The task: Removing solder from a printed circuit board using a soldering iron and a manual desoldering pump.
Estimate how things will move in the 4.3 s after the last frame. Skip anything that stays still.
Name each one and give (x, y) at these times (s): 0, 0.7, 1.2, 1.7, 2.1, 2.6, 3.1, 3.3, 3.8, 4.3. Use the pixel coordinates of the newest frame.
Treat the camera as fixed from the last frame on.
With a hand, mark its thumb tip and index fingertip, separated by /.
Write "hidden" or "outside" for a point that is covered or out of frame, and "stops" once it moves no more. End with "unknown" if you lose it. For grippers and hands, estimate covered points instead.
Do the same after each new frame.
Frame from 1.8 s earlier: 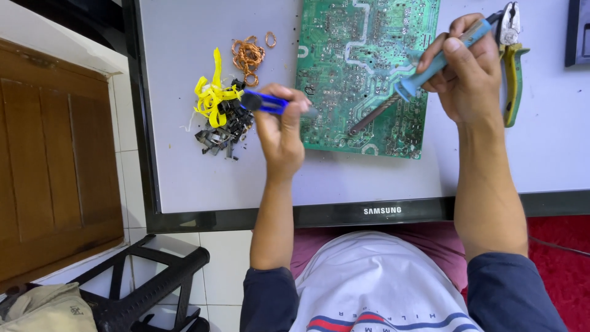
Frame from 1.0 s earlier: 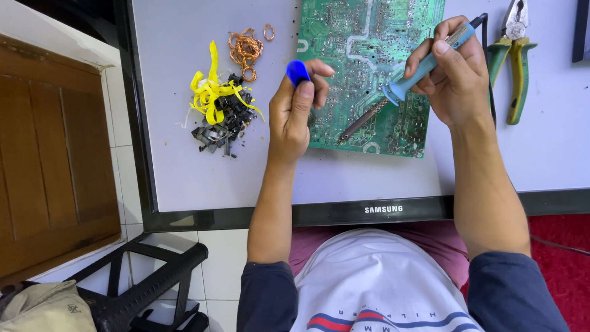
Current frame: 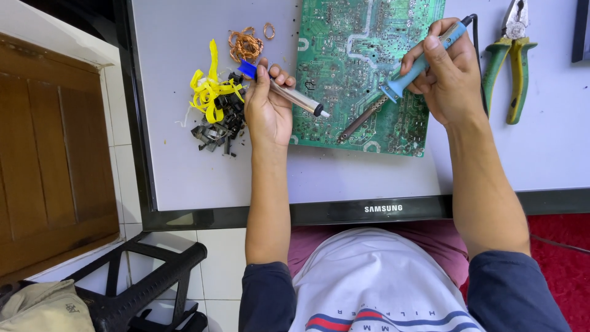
light blue soldering iron: (408, 77) (410, 81) (412, 79) (406, 80) (404, 82) (408, 80) (414, 84) (414, 88) (411, 84) (406, 82)
blue and silver desoldering pump: (281, 89) (266, 85) (269, 84) (268, 85) (268, 84) (269, 85) (269, 84) (267, 83) (274, 111) (284, 90)
left hand: (262, 69)/(265, 63) (265, 74)/(254, 65) (276, 75)/(263, 64) (276, 76)/(264, 66) (276, 77)/(263, 65) (277, 76)/(264, 65) (277, 76)/(263, 65) (276, 76)/(263, 67) (225, 131)/(280, 123) (282, 86)/(300, 71)
right hand: (428, 35)/(433, 42) (418, 53)/(433, 39) (419, 50)/(433, 37) (414, 48)/(428, 41) (412, 53)/(425, 43) (416, 50)/(433, 40) (421, 62)/(439, 49) (426, 73)/(438, 54) (423, 60)/(434, 45) (417, 60)/(428, 44)

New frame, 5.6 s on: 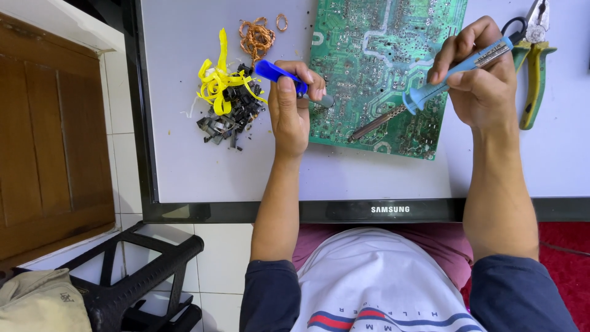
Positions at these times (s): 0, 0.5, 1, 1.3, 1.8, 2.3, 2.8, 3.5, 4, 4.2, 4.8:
light blue soldering iron: (432, 89) (432, 91) (426, 80) (428, 79) (427, 80) (426, 82) (420, 90) (418, 118) (418, 125) (432, 105) (456, 81)
blue and silver desoldering pump: (294, 84) (295, 84) (293, 84) (293, 84) (293, 85) (296, 85) (296, 86) (295, 83) (293, 83) (296, 89) (324, 112)
left hand: (286, 80)/(308, 82) (286, 79)/(308, 82) (284, 79)/(307, 81) (285, 78)/(308, 81) (285, 80)/(308, 82) (290, 81)/(311, 83) (290, 80)/(311, 83) (289, 79)/(310, 82) (287, 79)/(308, 81) (286, 82)/(309, 89) (320, 107)/(339, 116)
right hand: (450, 79)/(466, 51) (442, 76)/(464, 50) (437, 52)/(457, 37) (441, 46)/(462, 35) (441, 54)/(459, 35) (431, 52)/(462, 46) (426, 60)/(459, 56) (406, 122)/(446, 95) (403, 132)/(438, 107) (422, 94)/(463, 79) (484, 44)/(497, 57)

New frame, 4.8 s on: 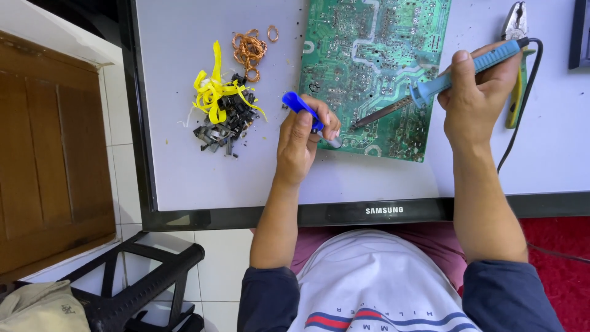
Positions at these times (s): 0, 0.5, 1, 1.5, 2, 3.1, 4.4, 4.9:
light blue soldering iron: (439, 85) (426, 92) (415, 92) (415, 94) (418, 99) (412, 92) (421, 86) (413, 90)
blue and silver desoldering pump: (312, 119) (289, 107) (291, 119) (315, 104) (304, 100) (293, 103) (303, 120) (294, 115)
left hand: (307, 114)/(326, 122) (304, 107)/(303, 100) (268, 126)/(304, 132) (322, 107)/(339, 102) (309, 104)/(323, 105) (294, 105)/(312, 103) (303, 120)/(320, 120) (295, 119)/(308, 113)
right hand: (462, 50)/(475, 61) (440, 59)/(453, 63) (427, 65)/(444, 61) (427, 77)/(444, 63) (434, 91)/(451, 69) (424, 61)/(442, 59) (442, 49)/(451, 55) (431, 52)/(442, 60)

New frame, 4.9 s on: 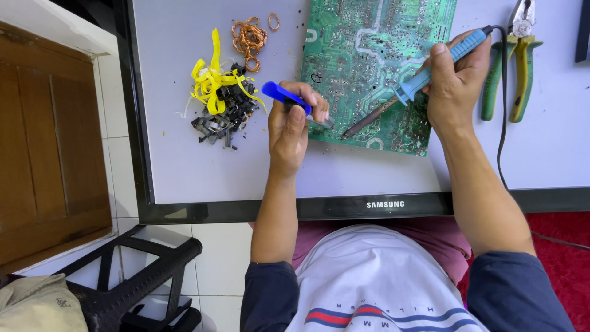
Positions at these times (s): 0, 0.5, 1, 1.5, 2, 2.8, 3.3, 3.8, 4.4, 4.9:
light blue soldering iron: (419, 81) (417, 81) (437, 75) (432, 77) (418, 81) (416, 78) (437, 72) (438, 70) (428, 69) (434, 58)
blue and silver desoldering pump: (298, 104) (305, 106) (319, 109) (292, 96) (287, 111) (316, 94) (314, 110) (331, 116) (295, 108) (304, 79)
left hand: (299, 108)/(313, 103) (309, 113)/(323, 98) (330, 120)/(337, 106) (310, 98)/(307, 90) (264, 119)/(302, 124) (322, 98)/(337, 100) (330, 122)/(331, 107) (348, 127)/(350, 123) (281, 123)/(312, 118) (312, 81)/(328, 80)
right hand: (438, 42)/(450, 51) (442, 43)/(455, 34) (462, 35)/(472, 43) (457, 38)/(466, 44) (438, 45)/(450, 47) (432, 44)/(446, 40) (462, 35)/(470, 36) (464, 34)/(473, 34) (454, 32)/(463, 37) (475, 29)/(475, 41)

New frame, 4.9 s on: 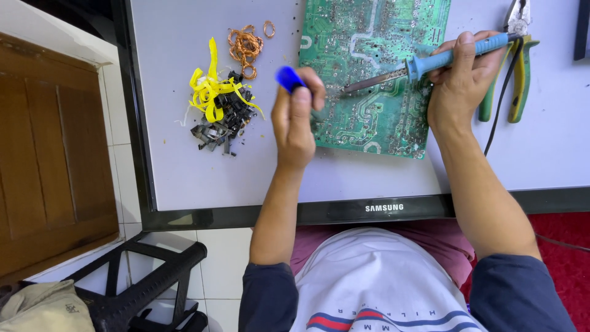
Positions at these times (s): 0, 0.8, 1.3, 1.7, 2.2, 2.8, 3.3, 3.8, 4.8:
light blue soldering iron: (431, 63) (432, 53) (432, 48) (429, 38) (422, 71) (418, 74) (418, 84) (415, 85) (404, 112)
blue and silver desoldering pump: (298, 89) (278, 86) (279, 84) (279, 81) (278, 84) (278, 86) (277, 85) (258, 98) (279, 113)
left hand: (306, 92)/(322, 90) (265, 70)/(265, 65) (267, 67)/(266, 64) (267, 65)/(266, 62) (265, 69)/(266, 68) (266, 70)/(265, 70) (268, 70)/(265, 69) (263, 91)/(255, 77) (293, 113)/(299, 108)
right hand: (470, 34)/(471, 45) (470, 24)/(471, 35) (468, 18)/(470, 29) (465, 4)/(465, 18) (448, 31)/(454, 35) (443, 34)/(449, 36) (442, 44)/(462, 37) (433, 46)/(460, 41) (392, 99)/(428, 88)

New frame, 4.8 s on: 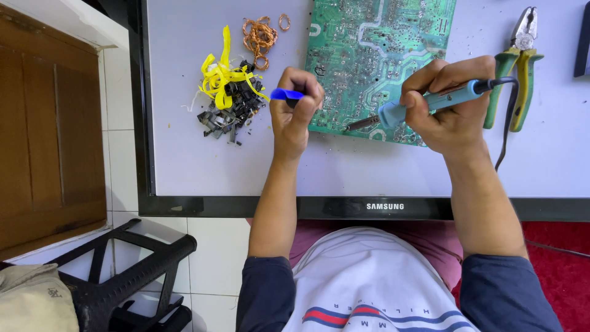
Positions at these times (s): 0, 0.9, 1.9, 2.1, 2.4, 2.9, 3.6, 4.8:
light blue soldering iron: (417, 106) (442, 77) (433, 79) (427, 79) (423, 76) (423, 77) (442, 66) (451, 60)
blue and silver desoldering pump: (294, 99) (312, 99) (299, 97) (299, 102) (294, 111) (288, 100) (288, 122) (321, 109)
left hand: (310, 97)/(314, 96) (330, 105)/(325, 93) (319, 100)/(311, 89) (310, 114)/(312, 100) (294, 129)/(310, 114) (308, 103)/(304, 97) (267, 138)/(304, 135) (327, 115)/(341, 105)
right hand: (405, 93)/(442, 84) (475, 40)/(483, 51) (460, 39)/(468, 46) (453, 41)/(462, 47) (441, 42)/(459, 41) (441, 50)/(458, 39) (475, 29)/(484, 29) (491, 25)/(495, 28)

